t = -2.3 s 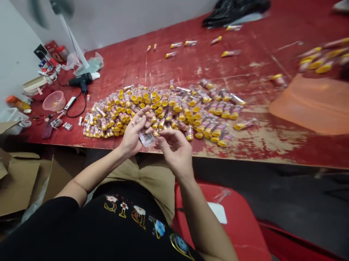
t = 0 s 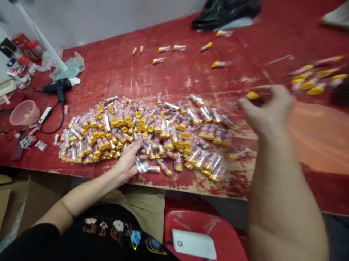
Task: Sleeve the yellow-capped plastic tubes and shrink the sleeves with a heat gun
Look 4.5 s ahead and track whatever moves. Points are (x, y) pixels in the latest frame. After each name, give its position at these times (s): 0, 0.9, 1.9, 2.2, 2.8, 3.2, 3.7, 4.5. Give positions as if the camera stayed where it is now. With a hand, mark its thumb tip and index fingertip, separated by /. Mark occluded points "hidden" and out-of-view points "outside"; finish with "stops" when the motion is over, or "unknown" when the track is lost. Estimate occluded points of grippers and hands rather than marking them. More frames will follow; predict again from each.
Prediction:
bunch of printed clear shrink sleeves: (141, 166) (107, 201) (117, 199) (119, 204) (120, 206) (132, 184) (125, 176) (116, 196)
yellow-capped plastic tube: (257, 97) (123, 188) (132, 185) (134, 189) (136, 192) (139, 184) (135, 178) (130, 186)
left hand: (146, 136)/(139, 146) (120, 189)/(128, 184) (133, 191)/(135, 183) (139, 196)/(138, 188) (140, 197)/(140, 192) (141, 190)/(142, 183) (140, 182)/(136, 180) (135, 189)/(133, 186)
right hand: (229, 101)/(234, 101) (130, 195)/(131, 186) (136, 192)/(137, 183) (137, 195)/(139, 189) (138, 201)/(144, 191) (137, 190)/(134, 182) (141, 186)/(143, 172) (129, 195)/(138, 179)

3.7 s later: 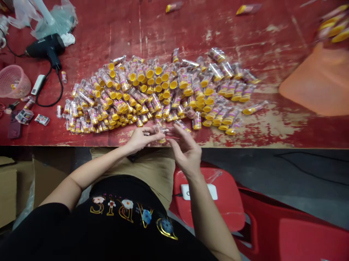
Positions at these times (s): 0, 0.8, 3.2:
bunch of printed clear shrink sleeves: (147, 135) (144, 152) hidden
right hand: (167, 142)/(169, 128) (157, 149)/(166, 133) (319, 1)/outside

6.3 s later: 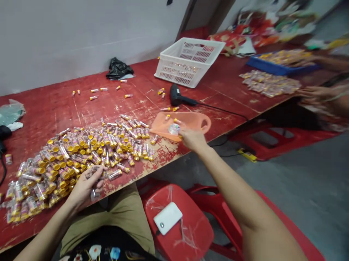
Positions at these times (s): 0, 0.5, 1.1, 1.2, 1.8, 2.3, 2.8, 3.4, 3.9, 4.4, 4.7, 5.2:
bunch of printed clear shrink sleeves: (95, 191) (116, 195) (96, 206) (97, 207) (98, 212) (93, 215) (92, 218) (93, 217) (90, 216) (87, 214) (86, 220) (90, 206)
yellow-capped plastic tube: (181, 135) (155, 155) (111, 190) (112, 189) (119, 193) (109, 198) (102, 201) (102, 198) (96, 191) (95, 194) (96, 197) (101, 198)
left hand: (104, 169)/(106, 170) (125, 177)/(124, 177) (97, 181)/(98, 190) (98, 182)/(98, 191) (99, 184)/(100, 195) (98, 194)/(99, 189) (99, 206)/(106, 189) (97, 199)/(105, 194) (100, 195)/(97, 189) (95, 193)/(94, 194) (97, 196)/(96, 197) (102, 200)/(102, 197)

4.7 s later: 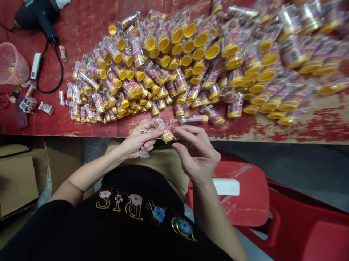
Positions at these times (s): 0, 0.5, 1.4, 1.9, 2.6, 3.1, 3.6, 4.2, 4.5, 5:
bunch of printed clear shrink sleeves: (144, 150) (149, 137) (149, 139) (155, 133) (137, 138) (136, 142) (148, 144) (151, 147) (149, 146) (148, 145)
yellow-capped plastic tube: hidden hidden hidden hidden (175, 131) (172, 129) (182, 136) (186, 134) (183, 134) (180, 139)
left hand: (170, 131)/(161, 130) (176, 138)/(164, 132) (155, 122)/(160, 118) (173, 112)/(166, 117) (141, 121)/(140, 125) (144, 119)/(141, 123) (160, 123)/(155, 130) (159, 115)/(153, 127) (161, 115)/(157, 127) (164, 118)/(159, 124)
right hand: (171, 143)/(176, 128) (171, 145)/(171, 129) outside unknown

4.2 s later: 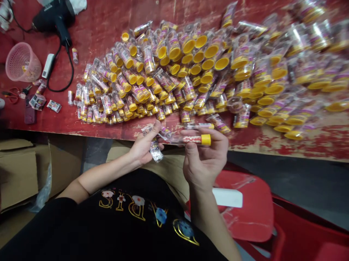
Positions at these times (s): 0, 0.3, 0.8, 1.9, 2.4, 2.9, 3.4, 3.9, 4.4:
bunch of printed clear shrink sleeves: (156, 151) (155, 149) (154, 148) (154, 152) (155, 153) (155, 150) (162, 146) (161, 146) (158, 149)
yellow-capped plastic tube: (194, 140) (190, 140) (186, 144) (187, 152) (180, 155) (185, 156) (184, 148) (181, 144) (226, 111)
left hand: (167, 119)/(159, 131) (169, 120)/(163, 131) (172, 123)/(166, 129) (169, 122)/(167, 131) (174, 124)/(168, 135) (183, 136)/(174, 139) (196, 155)/(183, 143) (196, 156)/(177, 144) (170, 132)/(175, 132)
right hand: (186, 143)/(200, 134) (185, 149)/(201, 145) (189, 158)/(193, 144) (191, 161)/(196, 156) (188, 169)/(186, 164) (188, 167)/(192, 156) (183, 157)/(193, 145) (183, 151)/(192, 147) (238, 117)/(243, 110)

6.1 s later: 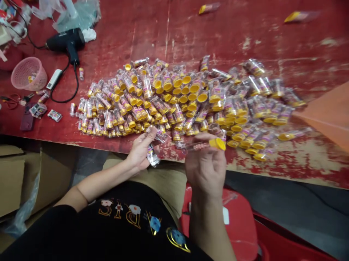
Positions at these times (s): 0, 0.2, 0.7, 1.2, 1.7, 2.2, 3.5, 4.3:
bunch of printed clear shrink sleeves: (153, 155) (153, 159) (153, 160) (154, 163) (150, 160) (150, 161) stops
yellow-capped plastic tube: (206, 146) (196, 150) (181, 154) (180, 159) (186, 155) (176, 160) (173, 163) (174, 166)
left hand: (162, 126)/(158, 134) (163, 130)/(159, 137) (164, 132)/(158, 141) (165, 139)/(159, 141) (156, 131)/(152, 140) (163, 140)/(155, 140) (158, 139)/(159, 142) (162, 141)/(161, 146)
right hand: (204, 146)/(192, 137) (191, 152)/(206, 139) (186, 148)/(175, 147) (169, 149)/(171, 150) (190, 153)/(185, 141) (177, 165)/(188, 155) (177, 177)/(183, 171) (178, 177)/(184, 168)

